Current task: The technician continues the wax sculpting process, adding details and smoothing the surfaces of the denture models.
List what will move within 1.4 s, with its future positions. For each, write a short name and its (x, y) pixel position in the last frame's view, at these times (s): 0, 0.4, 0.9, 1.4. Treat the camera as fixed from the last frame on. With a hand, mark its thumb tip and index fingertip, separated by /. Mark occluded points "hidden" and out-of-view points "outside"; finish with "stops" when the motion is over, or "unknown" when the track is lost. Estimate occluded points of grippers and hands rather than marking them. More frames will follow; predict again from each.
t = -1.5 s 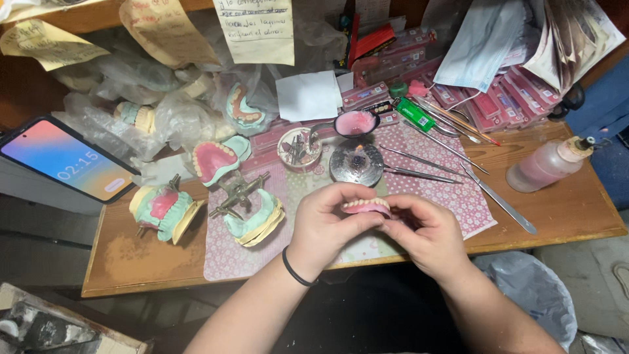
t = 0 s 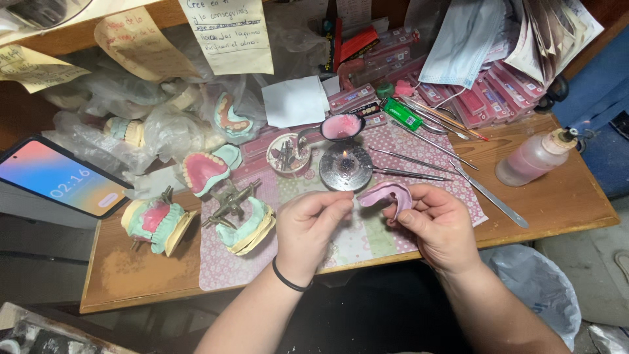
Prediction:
pink wax denture with teeth: (387, 196) (374, 208) (369, 217) (384, 227)
left hand: (346, 201)/(348, 199) (367, 223)/(355, 183) (384, 242)/(372, 183) (385, 244)/(388, 182)
right hand: (399, 214)/(400, 195) (387, 223)/(393, 200) (385, 235)/(386, 222) (393, 256)/(406, 209)

